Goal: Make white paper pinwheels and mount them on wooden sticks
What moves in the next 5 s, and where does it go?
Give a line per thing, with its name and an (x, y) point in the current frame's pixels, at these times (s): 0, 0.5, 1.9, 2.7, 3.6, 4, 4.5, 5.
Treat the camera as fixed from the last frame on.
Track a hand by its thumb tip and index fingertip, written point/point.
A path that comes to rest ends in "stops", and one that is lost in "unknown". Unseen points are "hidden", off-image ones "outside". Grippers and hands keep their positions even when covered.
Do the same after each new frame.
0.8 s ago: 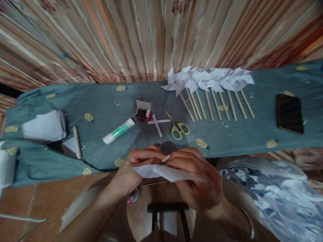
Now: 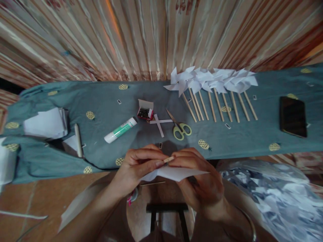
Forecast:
white paper pinwheel: (170, 173) (170, 173) (171, 174) (168, 163) (155, 160) (152, 172) (151, 178) (154, 182)
wooden stick: (167, 160) (168, 159) (168, 160) (167, 155) hidden hidden (152, 164) (158, 164)
left hand: (167, 162)/(169, 161) (166, 161)/(168, 161) (167, 162)/(170, 160) (164, 157)/(168, 155) (156, 168)/(159, 159) (152, 168)/(153, 161) (154, 171)/(155, 167) (160, 168)/(160, 169)
right hand: (175, 170)/(168, 165) (176, 169)/(169, 165) (176, 171)/(170, 166) (172, 163)/(167, 161) (156, 163)/(158, 157) (157, 173)/(156, 167) (159, 180)/(157, 181) (167, 183)/(159, 182)

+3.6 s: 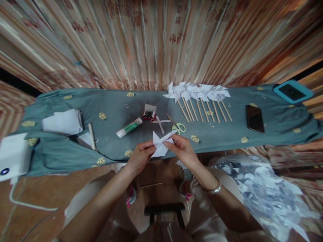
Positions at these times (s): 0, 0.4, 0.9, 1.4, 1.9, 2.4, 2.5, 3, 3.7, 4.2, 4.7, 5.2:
white paper pinwheel: (162, 144) (160, 151) (161, 152) (164, 153) (165, 154) (166, 153) (166, 154) (166, 153) (165, 145) (161, 141) (158, 141) (155, 143)
wooden stick: hidden hidden (162, 143) (166, 143) (166, 143) (169, 146) (169, 146) (169, 148) (157, 153) (150, 157) (147, 163) (144, 172)
left hand: (163, 147)/(164, 144) (161, 147)/(160, 145) (164, 144)/(163, 147) (168, 143)/(166, 148) (168, 147)/(165, 145) (168, 149)/(168, 148) (168, 150)/(168, 148) (167, 151)/(168, 149) (166, 147)/(164, 144) (163, 145)/(161, 141) (157, 148)/(157, 151) (155, 153)/(156, 158)
right hand: (163, 144)/(163, 143) (164, 151)/(163, 148) (166, 154)/(166, 153) (172, 156)/(168, 151) (172, 155)/(169, 151) (173, 155)/(170, 150) (173, 155)/(170, 150) (172, 156)/(169, 151) (167, 145)/(166, 145) (161, 143)/(163, 140) (157, 143)/(160, 138) (155, 145)/(159, 142)

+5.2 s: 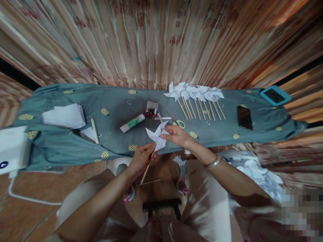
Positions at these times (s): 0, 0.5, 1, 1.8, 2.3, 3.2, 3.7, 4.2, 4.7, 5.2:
white paper pinwheel: (158, 136) (159, 139) (160, 143) (160, 143) (160, 142) (160, 141) (159, 141) (160, 141) (161, 141) (168, 130)
wooden stick: (149, 163) (151, 165) (155, 167) (159, 166) (164, 165) (154, 164) (156, 165) (162, 164) (160, 164) (157, 151)
left hand: (160, 145)/(160, 151) (161, 148)/(160, 152) (163, 148)/(163, 151) (165, 149)/(165, 151) (167, 148)/(165, 153) (162, 154)/(161, 157) (163, 154)/(162, 158) (168, 154)/(166, 157) (167, 154)/(166, 157) (165, 145)/(163, 150)
right hand: (159, 138)/(162, 136) (161, 139)/(165, 141) (163, 140)/(162, 142) (163, 141)/(163, 140) (163, 141)/(164, 140) (163, 141)/(165, 140) (163, 140)/(165, 141) (162, 141)/(165, 141) (162, 141)/(167, 139) (169, 131)/(168, 131)

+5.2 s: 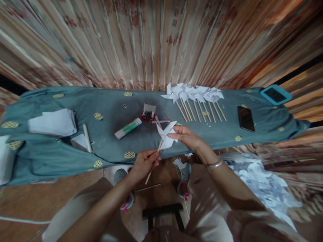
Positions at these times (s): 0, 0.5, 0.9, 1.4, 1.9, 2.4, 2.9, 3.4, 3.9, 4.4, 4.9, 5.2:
white paper pinwheel: (166, 135) (172, 139) (176, 142) (177, 142) (178, 141) (177, 142) (177, 140) (170, 137) (159, 147) stops
wooden stick: (155, 159) (161, 148) (169, 139) (171, 141) (172, 142) (173, 142) (166, 149) (162, 149) (155, 177) (158, 174) (160, 173) (162, 173)
left hand: (164, 152)/(162, 157) (164, 147)/(164, 154) (164, 149)/(165, 156) (163, 150)/(163, 161) (163, 151)/(163, 162) (163, 151)/(163, 162) (165, 152)/(169, 154) (164, 152)/(165, 159) (163, 166)/(162, 166) (165, 165)/(164, 164) stops
right hand: (167, 137)/(166, 136) (175, 139)/(174, 138) (183, 143)/(179, 139) (183, 143)/(180, 139) (184, 143)/(180, 138) (183, 143)/(180, 139) (180, 139)/(178, 140) (171, 139)/(170, 139) (161, 147)/(161, 150) (163, 147)/(165, 148) (161, 148)/(166, 147) (161, 148)/(166, 146)

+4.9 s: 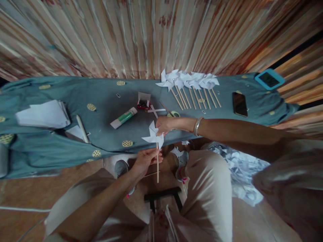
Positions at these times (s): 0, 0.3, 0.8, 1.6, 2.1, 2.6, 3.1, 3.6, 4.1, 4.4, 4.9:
white paper pinwheel: (154, 136) (154, 136) (154, 136) (154, 136) (155, 133) (157, 123) (158, 111) (167, 109) (171, 107) (168, 104) (167, 105)
wooden stick: (157, 159) (159, 159) (161, 158) (152, 159) (155, 158) (157, 149) (159, 135) (168, 132) (167, 128) (164, 126) (162, 128)
left hand: (164, 149)/(162, 151) (164, 149)/(162, 151) (164, 148)/(163, 150) (160, 149)/(158, 152) (163, 148)/(160, 150) (165, 139)/(162, 140) (165, 125)/(163, 127) (174, 123)/(171, 126) (174, 124)/(171, 126) (170, 123)/(168, 124) (168, 124)/(166, 125)
right hand: (157, 136)/(162, 135) (157, 136)/(162, 133) (154, 137)/(160, 133) (157, 136)/(163, 134) (156, 133)/(161, 135) (157, 120)/(160, 121) (169, 115)/(168, 113) (167, 115)/(168, 114) (169, 113)/(171, 110) (174, 108)/(172, 108) (179, 104)/(178, 105)

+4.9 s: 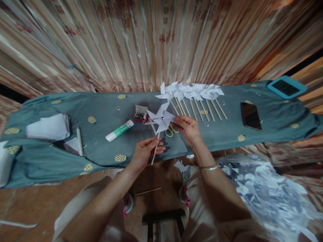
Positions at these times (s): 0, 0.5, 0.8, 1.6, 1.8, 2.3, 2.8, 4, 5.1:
white paper pinwheel: (162, 118) (161, 116) (161, 115) (163, 115) (163, 115) (166, 117) (165, 115) (165, 113) (173, 114)
wooden stick: (157, 143) (156, 140) (156, 139) (158, 139) (158, 139) (160, 140) (159, 138) (160, 137) (167, 138)
left hand: (162, 139)/(161, 139) (162, 137)/(160, 137) (162, 136)/(160, 136) (164, 137)/(162, 136) (163, 136)/(161, 136) (165, 138)/(164, 138) (165, 135)/(163, 136) (165, 134)/(164, 135) (174, 136)/(169, 136)
right hand: (174, 119)/(175, 118) (171, 120)/(172, 123) (168, 124)/(169, 127) (164, 128)/(165, 132) (163, 128)/(164, 133) (180, 116)/(180, 118) (175, 120)/(175, 123) (173, 123)/(174, 131) (186, 116)/(185, 120)

